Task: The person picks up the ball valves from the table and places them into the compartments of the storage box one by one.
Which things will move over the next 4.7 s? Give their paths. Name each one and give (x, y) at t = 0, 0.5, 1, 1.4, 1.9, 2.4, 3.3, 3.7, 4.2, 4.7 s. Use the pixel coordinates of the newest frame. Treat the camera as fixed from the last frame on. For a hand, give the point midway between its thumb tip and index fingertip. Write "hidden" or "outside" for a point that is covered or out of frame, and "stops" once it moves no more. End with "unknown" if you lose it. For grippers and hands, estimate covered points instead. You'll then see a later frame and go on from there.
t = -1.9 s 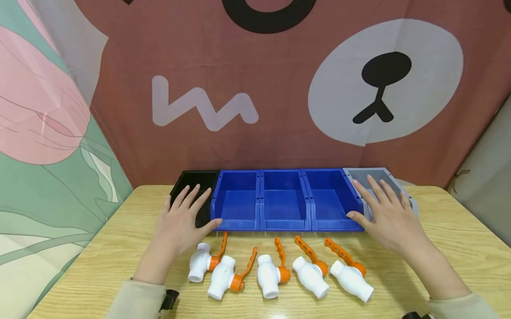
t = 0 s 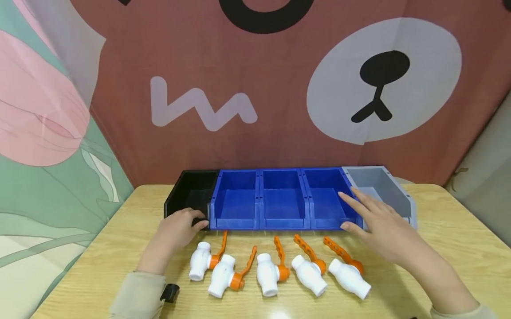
white ball valve with orange handle: (349, 276) (349, 276) (349, 276) (349, 276) (349, 276) (348, 276) (374, 271) (386, 256) (392, 230) (389, 208)
right hand: (342, 209) (335, 221) (330, 250) (332, 265) (334, 284) (345, 281) (369, 273) (382, 261) (393, 235) (391, 215)

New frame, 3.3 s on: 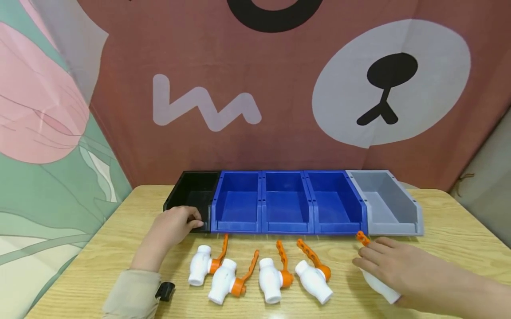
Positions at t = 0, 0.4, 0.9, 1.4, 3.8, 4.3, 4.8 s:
white ball valve with orange handle: (382, 278) (394, 263) (399, 235) (396, 212) hidden hidden (375, 205)
right hand: (376, 280) (390, 268) (400, 241) (398, 220) unknown

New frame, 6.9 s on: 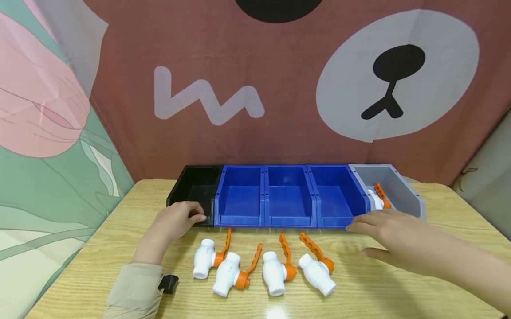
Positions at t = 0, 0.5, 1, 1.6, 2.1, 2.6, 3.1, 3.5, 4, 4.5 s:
white ball valve with orange handle: (318, 272) (318, 272) (318, 272) (318, 272) (318, 272) (318, 273) (321, 277) (329, 276) (338, 267) (346, 244)
right hand: (358, 244) (341, 270) (330, 282) (314, 295) (310, 284) (313, 284) (314, 285) (321, 284) (329, 275) (337, 254)

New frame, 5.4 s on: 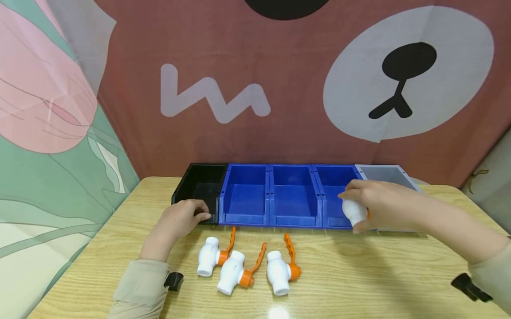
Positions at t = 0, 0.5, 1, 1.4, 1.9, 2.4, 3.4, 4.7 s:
white ball valve with orange handle: (358, 210) (355, 197) (347, 195) (343, 195) (341, 198) (338, 201) stops
right hand: (349, 218) (346, 205) (338, 200) (334, 199) (333, 201) (332, 204) stops

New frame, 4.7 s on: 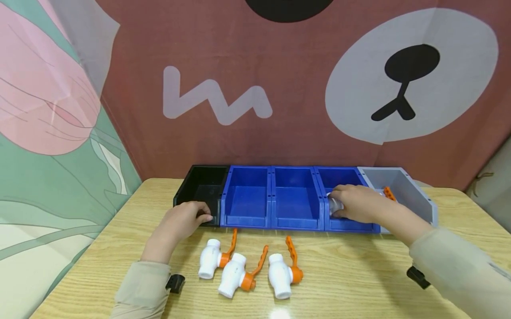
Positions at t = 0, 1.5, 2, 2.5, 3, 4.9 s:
right hand: (333, 209) (331, 215) (320, 229) (310, 241) (298, 254) (273, 283)

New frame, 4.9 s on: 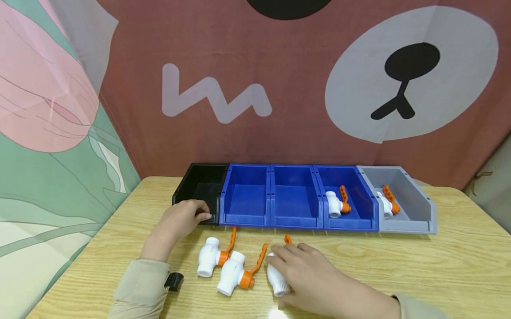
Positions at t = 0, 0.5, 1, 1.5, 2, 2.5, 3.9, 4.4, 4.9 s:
white ball valve with orange handle: (282, 273) (282, 273) (282, 275) (283, 268) (287, 251) (292, 226) (293, 197) (291, 200) (289, 202)
right hand: (272, 281) (273, 282) (273, 285) (273, 277) (280, 260) (284, 235) (286, 201) stops

